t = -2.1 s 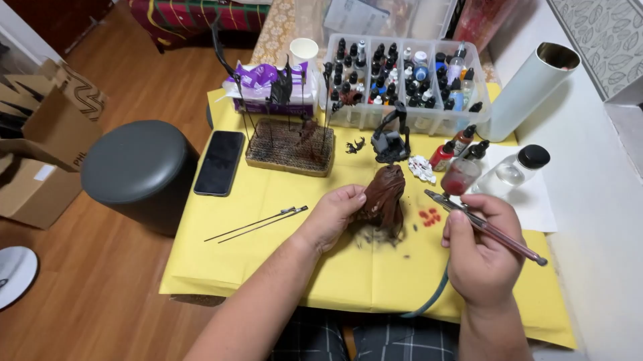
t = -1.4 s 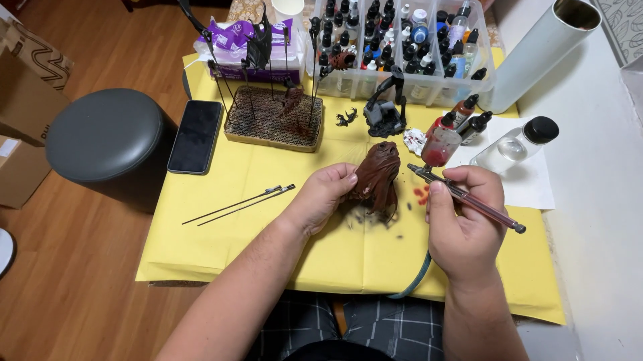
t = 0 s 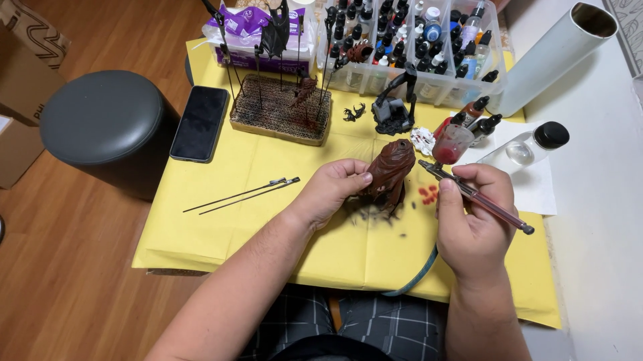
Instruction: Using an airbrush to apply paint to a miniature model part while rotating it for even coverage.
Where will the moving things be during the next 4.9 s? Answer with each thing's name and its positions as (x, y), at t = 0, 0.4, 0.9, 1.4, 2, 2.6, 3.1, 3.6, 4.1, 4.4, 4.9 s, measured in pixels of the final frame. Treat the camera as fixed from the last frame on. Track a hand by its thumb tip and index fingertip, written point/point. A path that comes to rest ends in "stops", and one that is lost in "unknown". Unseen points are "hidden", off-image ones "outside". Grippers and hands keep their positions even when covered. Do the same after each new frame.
airbrush with red handle and paint cup: (464, 190) (453, 195) (439, 197) (466, 193) (452, 199) (479, 196) (471, 197) (463, 199) (452, 195) (452, 195) (446, 199)
right hand: (454, 177)/(458, 169) (442, 183)/(449, 176) (430, 184)/(436, 179) (452, 184)/(459, 173) (446, 183)/(453, 175) (464, 188)/(477, 173) (463, 182)/(470, 173) (456, 186)/(461, 173) (445, 183)/(448, 173) (444, 184)/(450, 177) (435, 188)/(442, 181)

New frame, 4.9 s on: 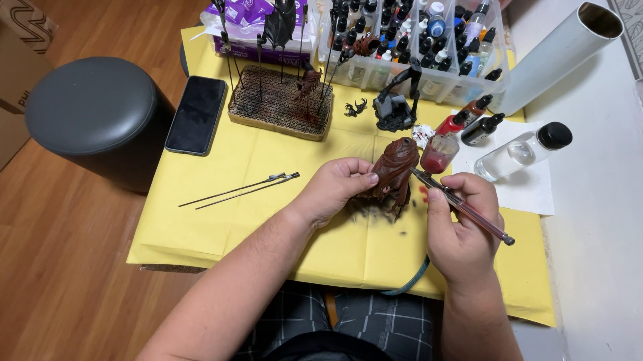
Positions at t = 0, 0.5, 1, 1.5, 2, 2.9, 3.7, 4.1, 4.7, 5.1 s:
airbrush with red handle and paint cup: (451, 199) (441, 204) (468, 200) (456, 202) (451, 207) (453, 218) (456, 206) (451, 213) (444, 224) (441, 232)
right hand: (440, 187)/(447, 180) (431, 194)/(438, 188) (458, 190)/(466, 178) (449, 190)/(455, 184) (443, 197)/(450, 190) (439, 211)/(451, 202) (450, 198)/(456, 191) (442, 204)/(449, 197) (431, 220)/(440, 210) (427, 229)/(437, 219)

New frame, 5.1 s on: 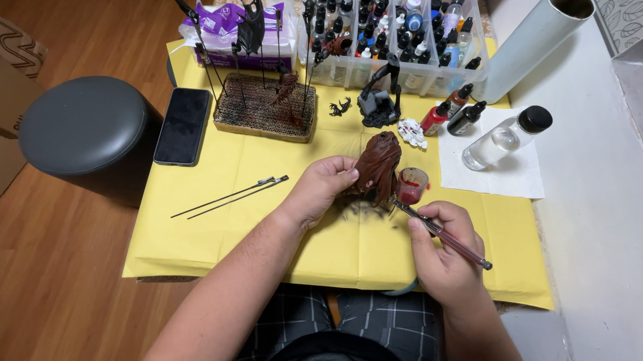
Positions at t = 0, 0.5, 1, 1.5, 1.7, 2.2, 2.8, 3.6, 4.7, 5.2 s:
airbrush with red handle and paint cup: (429, 225) (422, 233) (439, 205) (446, 213) (433, 205) (435, 191) (425, 201) (425, 204) (433, 222) (440, 196)
left hand: (359, 175)/(365, 170) (359, 174)/(365, 170) (359, 173)/(363, 169) (349, 165)/(361, 160) stops
right hand: (416, 222)/(424, 212) (413, 231)/(418, 222) (431, 198)/(434, 186) (432, 209)/(440, 193) (420, 202)/(428, 187) (427, 183)/(430, 172) (417, 195)/(421, 188) (415, 198)/(419, 190) (418, 218)/(427, 205) (430, 188)/(434, 176)

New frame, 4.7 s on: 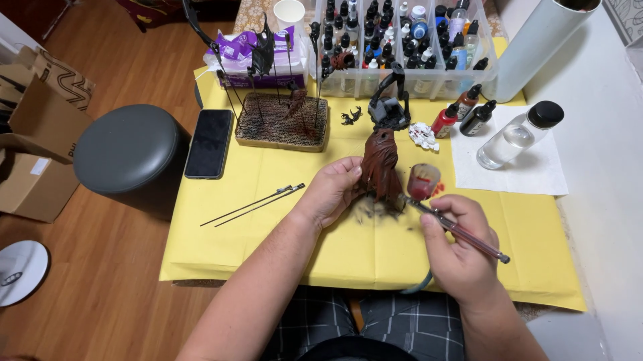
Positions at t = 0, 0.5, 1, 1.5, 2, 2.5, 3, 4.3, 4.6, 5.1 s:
airbrush with red handle and paint cup: (443, 221) (447, 194) (437, 195) (432, 196) (433, 194) (430, 203) (442, 207) (443, 198) (447, 195) (450, 198)
right hand: (428, 217)/(437, 204) (437, 187)/(439, 175) (429, 188)/(433, 181) (425, 190)/(430, 182) (425, 186)/(428, 179) (421, 196)/(425, 188) (427, 195)/(433, 185) (434, 189)/(439, 182) (440, 186)/(446, 178) (440, 189)/(444, 177)

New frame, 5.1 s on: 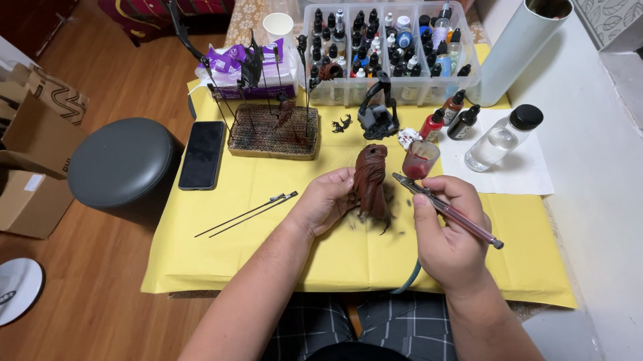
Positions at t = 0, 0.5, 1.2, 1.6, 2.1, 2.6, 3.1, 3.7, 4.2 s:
airbrush with red handle and paint cup: (435, 202) (432, 201) (431, 202) (432, 208) (425, 202) (417, 197) (418, 214) (425, 204) (425, 207)
right hand: (425, 194)/(429, 181) (423, 194)/(427, 181) (423, 195)/(428, 187) (419, 199)/(426, 187) (415, 195)/(415, 184) (409, 193)/(410, 184) (408, 209)/(411, 202) (417, 198)/(422, 190) (416, 202)/(419, 195)

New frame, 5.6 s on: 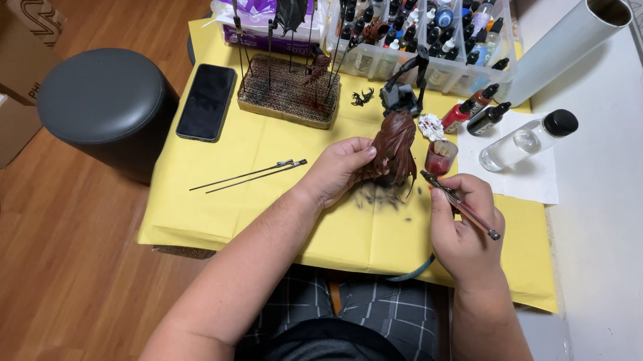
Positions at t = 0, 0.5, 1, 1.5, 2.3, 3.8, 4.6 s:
dark red miniature cloak part: (393, 148) (392, 148) (390, 146) (391, 146) (391, 147) (381, 146) (388, 136)
airbrush with red handle and paint cup: (451, 197) (460, 191) (454, 198) (448, 211) (461, 208) (459, 226) (459, 191)
left hand: (377, 151)/(381, 150) (374, 151)/(380, 148) (373, 150)/(381, 145) (372, 149)/(380, 145) (373, 152)/(380, 151) (367, 148)/(376, 139) (374, 145)/(375, 139)
right hand: (446, 190)/(449, 184) (451, 183)/(455, 172) (445, 187)/(449, 178) (440, 204)/(446, 197) (448, 203)/(458, 192) (448, 223)/(457, 208) (453, 185)/(456, 175)

